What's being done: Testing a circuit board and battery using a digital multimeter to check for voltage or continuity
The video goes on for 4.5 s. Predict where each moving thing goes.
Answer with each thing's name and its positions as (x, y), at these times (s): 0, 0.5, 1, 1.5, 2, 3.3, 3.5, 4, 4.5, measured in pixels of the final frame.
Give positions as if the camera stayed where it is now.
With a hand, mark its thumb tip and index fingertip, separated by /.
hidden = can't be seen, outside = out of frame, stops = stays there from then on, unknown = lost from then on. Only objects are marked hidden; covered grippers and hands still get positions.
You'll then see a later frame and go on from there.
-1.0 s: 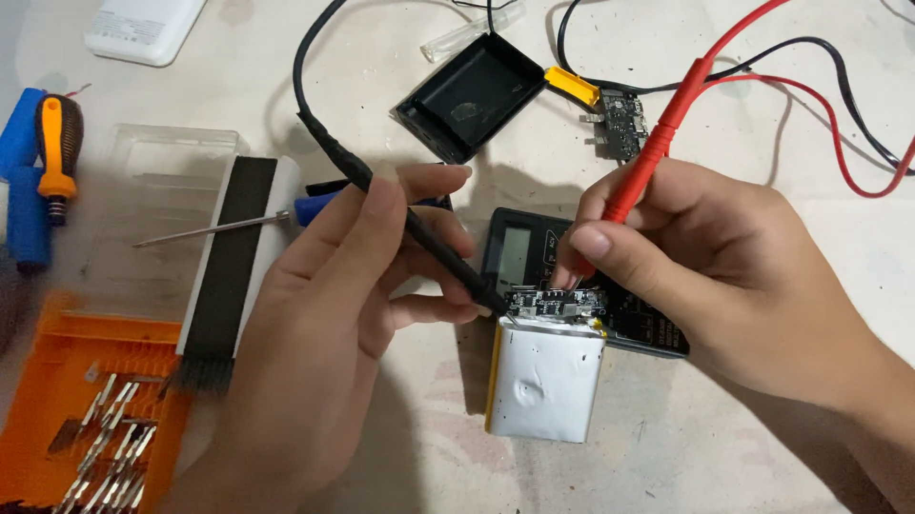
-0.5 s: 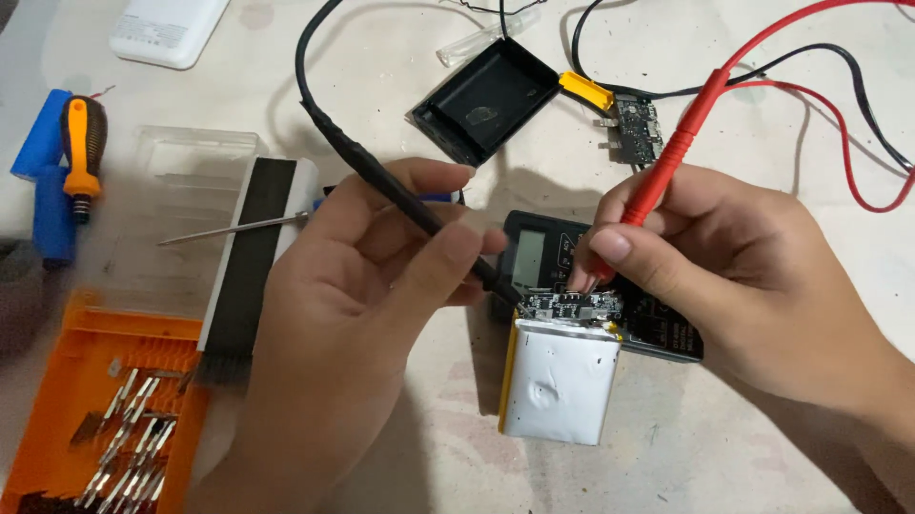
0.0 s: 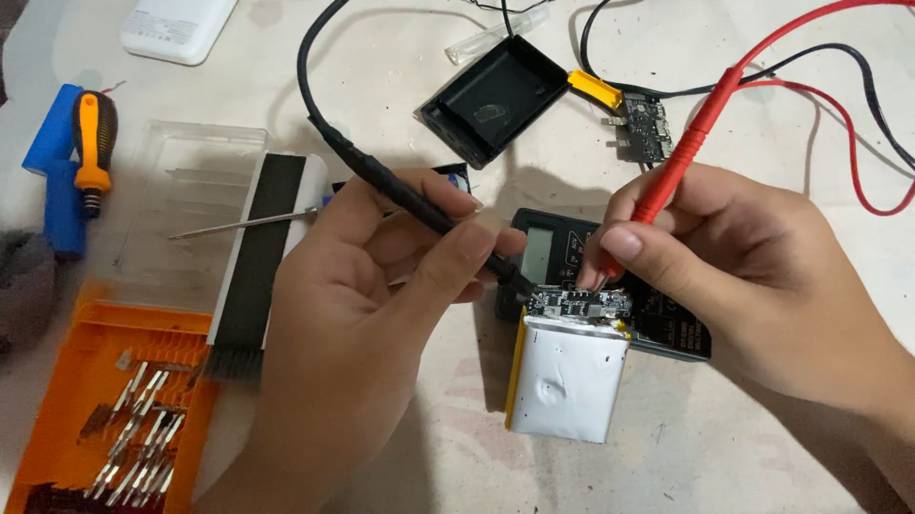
black multimeter probe: (426, 211) (418, 217) (414, 218) (404, 244) (396, 295) (539, 181) (530, 174) (534, 171) (532, 167)
left hand: (479, 228)/(464, 214) (485, 236)/(469, 224) (484, 240)/(464, 227) (507, 264)/(470, 250) (506, 277)/(463, 301) (557, 201)/(562, 144) (552, 200)/(561, 146) (552, 192)/(552, 124) (552, 199)/(557, 121)

